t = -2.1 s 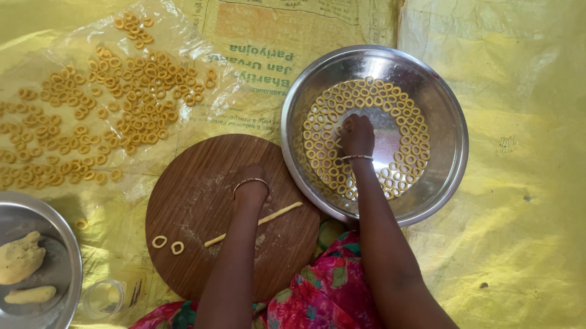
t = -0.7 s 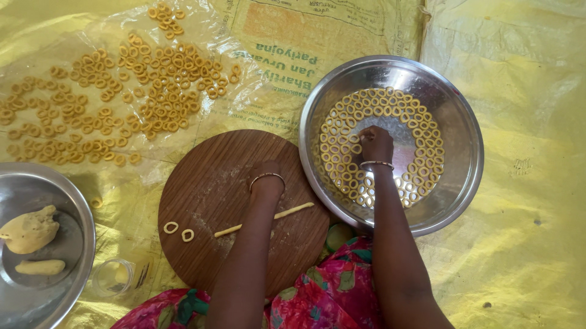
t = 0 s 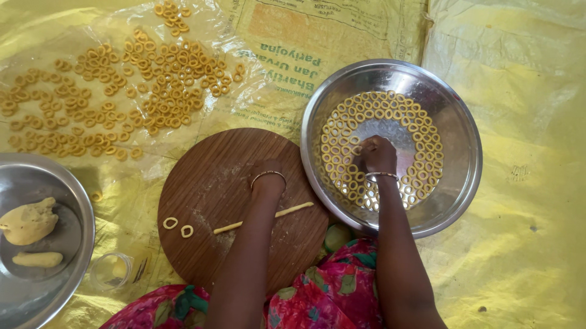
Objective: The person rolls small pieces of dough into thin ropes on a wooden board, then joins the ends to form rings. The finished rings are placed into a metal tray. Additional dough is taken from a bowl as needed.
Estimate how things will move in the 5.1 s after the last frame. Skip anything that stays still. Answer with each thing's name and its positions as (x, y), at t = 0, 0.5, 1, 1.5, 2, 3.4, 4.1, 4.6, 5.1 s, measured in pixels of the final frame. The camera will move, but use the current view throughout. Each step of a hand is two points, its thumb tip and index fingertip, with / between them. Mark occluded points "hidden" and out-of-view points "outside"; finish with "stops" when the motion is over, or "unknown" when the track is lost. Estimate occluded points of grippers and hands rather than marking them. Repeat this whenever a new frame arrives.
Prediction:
small dough ring: (187, 231) (187, 231) (187, 231) (187, 231) (189, 242) (284, 179) (366, 150) (367, 160) (361, 164)
left hand: (275, 177)/(267, 169) (274, 177)/(268, 170) (269, 180)/(265, 172) (257, 164)/(259, 155) (187, 224)/(192, 214) (279, 175)/(274, 162) (269, 191)/(262, 173) (267, 189)/(262, 171) (266, 187)/(257, 165)
right hand: (360, 149)/(364, 145) (360, 148)/(363, 145) (365, 143)/(366, 136) (329, 160)/(325, 155) (322, 165)/(318, 159) (293, 172)/(287, 165) (369, 151)/(372, 147) (368, 163)/(373, 159) (365, 164)/(367, 162)

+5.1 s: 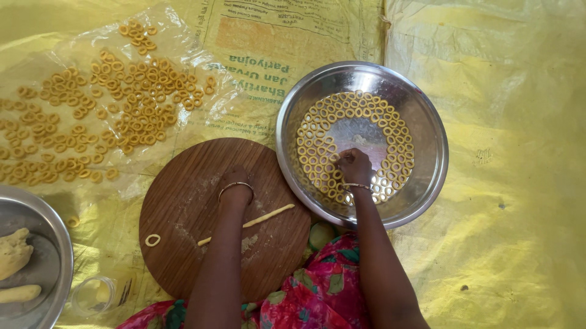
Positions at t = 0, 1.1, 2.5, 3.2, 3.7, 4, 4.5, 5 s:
small dough ring: (152, 240) (152, 240) (135, 250) (272, 157) (278, 151) (280, 152) (289, 152) (355, 155)
left hand: (245, 190)/(234, 169) (245, 190)/(238, 173) (154, 223)/(152, 219) (273, 153)/(269, 150) (272, 152)/(271, 151) (272, 153)/(271, 148) (276, 159)/(273, 147) (252, 193)/(252, 175)
right hand: (339, 159)/(341, 157) (339, 160)/(341, 155) (302, 161)/(297, 154) (288, 156)/(280, 153) (287, 153)/(284, 150) (288, 153)/(284, 148) (293, 153)/(294, 146) (362, 155)/(360, 147)

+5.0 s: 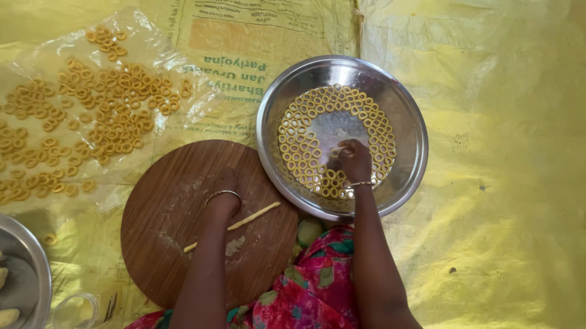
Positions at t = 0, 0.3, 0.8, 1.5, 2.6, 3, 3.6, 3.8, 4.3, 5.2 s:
left hand: (235, 198)/(233, 180) (234, 194)/(232, 177) (239, 197)/(232, 177) (235, 194)/(232, 176) (235, 192)/(233, 174) (237, 194)/(232, 174) (239, 195)/(232, 172) (239, 195)/(231, 173) (238, 193)/(231, 171) (230, 211)/(231, 189)
right hand: (342, 151)/(341, 143) (335, 158)/(332, 152) (332, 157)/(331, 154) (336, 156)/(333, 152) (325, 157)/(332, 159) (327, 154)/(329, 157) (325, 155)/(328, 155) (326, 154)/(328, 155) (338, 152)/(337, 149) (386, 205)/(373, 188)

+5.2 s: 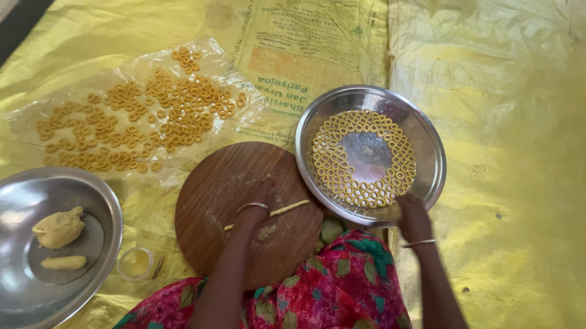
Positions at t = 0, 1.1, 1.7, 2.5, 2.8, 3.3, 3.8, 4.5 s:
long dough rope: (269, 214) (273, 213) (270, 184) (266, 188) (266, 201) (264, 195) (261, 196) (273, 183)
left hand: (267, 203)/(270, 185) (178, 210)/(206, 215) (164, 206)/(194, 204) (167, 201)/(195, 198) stops
right hand: (406, 216)/(395, 199) (277, 225)/(265, 209) (253, 190)/(260, 161) (241, 203)/(245, 174) (244, 225)/(245, 196) (232, 214)/(239, 187) (227, 224)/(235, 195) (217, 231)/(220, 200)

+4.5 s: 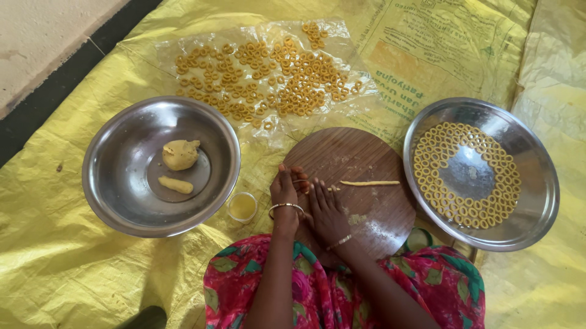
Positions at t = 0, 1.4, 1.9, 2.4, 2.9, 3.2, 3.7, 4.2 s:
short dough rope: (322, 188) (317, 188) (316, 185) (317, 193) (363, 201) (363, 194) stops
right hand: (302, 211)/(313, 183) (294, 216)/(295, 191) (295, 203)/(300, 180) (324, 198)/(328, 190) (372, 207)/(371, 194) (347, 206)/(362, 183) (347, 208)/(362, 185) (343, 212)/(359, 187)

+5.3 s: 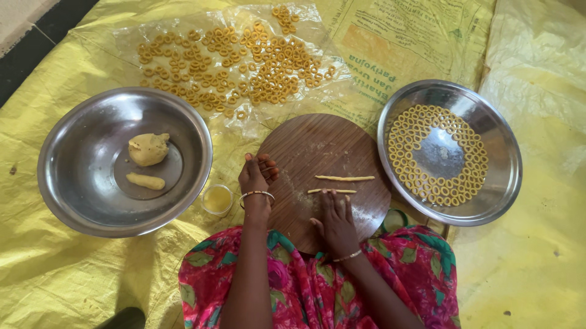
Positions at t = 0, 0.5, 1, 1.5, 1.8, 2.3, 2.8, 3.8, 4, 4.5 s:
long dough rope: (345, 178) (345, 178) (345, 178) (345, 178) (345, 178) (345, 178) (345, 178) (344, 183) (335, 171) (317, 141)
right hand: (311, 219)/(324, 191) (307, 225)/(321, 196) (298, 221)/(307, 194) (295, 218)/(306, 192) (322, 215)/(336, 190) (328, 217)/(339, 192) (335, 219)/(343, 196) (340, 188)/(340, 183) (334, 178)/(333, 170) (319, 154)/(313, 149)

